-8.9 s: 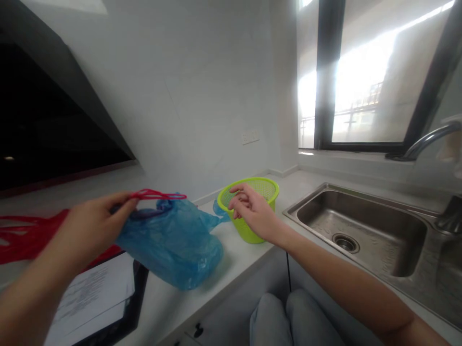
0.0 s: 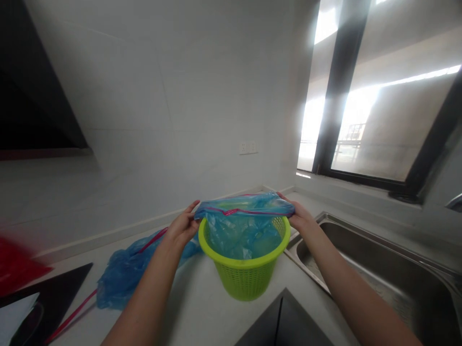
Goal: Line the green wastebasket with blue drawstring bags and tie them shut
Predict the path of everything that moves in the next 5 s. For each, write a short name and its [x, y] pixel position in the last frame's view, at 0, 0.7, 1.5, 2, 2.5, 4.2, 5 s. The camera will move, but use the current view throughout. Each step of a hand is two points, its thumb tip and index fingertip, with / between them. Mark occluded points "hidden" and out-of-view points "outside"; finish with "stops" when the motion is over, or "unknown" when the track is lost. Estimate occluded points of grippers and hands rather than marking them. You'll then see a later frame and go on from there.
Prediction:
right hand: [276, 199]/[275, 195] [276, 226]/[274, 224] [294, 252]/[294, 255] [287, 262]/[282, 263] [281, 239]/[283, 244] [283, 224]/[290, 225] [287, 210]/[280, 206]

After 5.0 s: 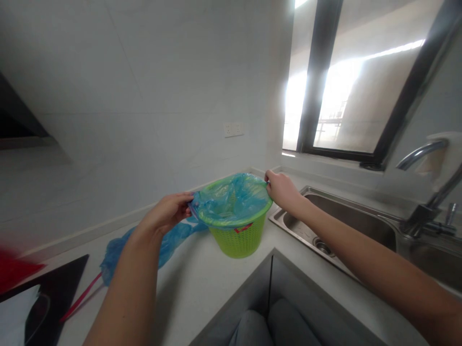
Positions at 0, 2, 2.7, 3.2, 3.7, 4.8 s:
blue drawstring bag: [232, 201] [234, 199] [234, 196] [235, 197] [238, 194] [234, 187]
green plastic wastebasket: [237, 230] [237, 230] [237, 230] [237, 230] [245, 216] [237, 212]
left hand: [197, 199]/[197, 198] [201, 192]/[203, 188] [207, 195]/[206, 194] unknown
right hand: [271, 184]/[266, 182] [269, 205]/[269, 207] [272, 191]/[270, 187] [265, 190]/[268, 185] [263, 187]/[267, 183] [266, 169]/[259, 159]

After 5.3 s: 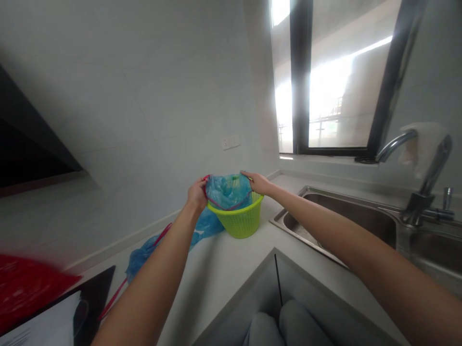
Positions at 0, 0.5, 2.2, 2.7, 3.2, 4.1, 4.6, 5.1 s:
left hand: [210, 181]/[208, 179] [212, 185]/[211, 183] [182, 192]/[179, 188] [179, 192]/[165, 182] [182, 197]/[169, 185] [180, 194]/[172, 185] [174, 193]/[170, 195] [180, 180]/[180, 178]
right hand: [250, 183]/[240, 174] [250, 187]/[242, 180] [268, 185]/[267, 183] [266, 173]/[267, 170] [270, 167]/[274, 166] [264, 172]/[268, 171] [270, 170]/[273, 165] [262, 171]/[263, 166]

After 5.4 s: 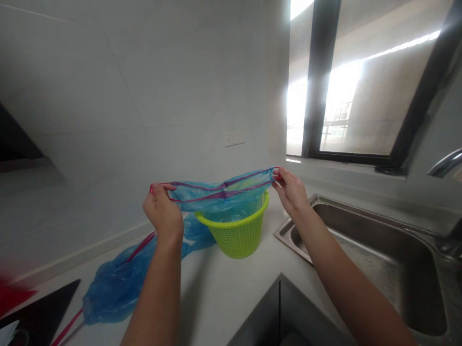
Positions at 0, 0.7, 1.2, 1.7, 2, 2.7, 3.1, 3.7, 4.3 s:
blue drawstring bag: [225, 198] [227, 198] [231, 209] [239, 215] [240, 214] [240, 212] [238, 213] [237, 210] [234, 206]
left hand: [155, 184]/[175, 189] [148, 188]/[162, 187] [200, 178]/[210, 178] [245, 189]/[248, 189] [243, 187]/[241, 183] [242, 188]/[241, 184] [231, 184]/[233, 181] [236, 187]/[240, 190] [220, 184]/[217, 181]
right hand: [278, 167]/[279, 172] [280, 170]/[283, 167] [249, 176]/[247, 183] [246, 187]/[246, 195] [242, 181]/[241, 196] [241, 181]/[250, 179] [243, 194]/[236, 196] [247, 187]/[237, 190] [242, 187]/[243, 197]

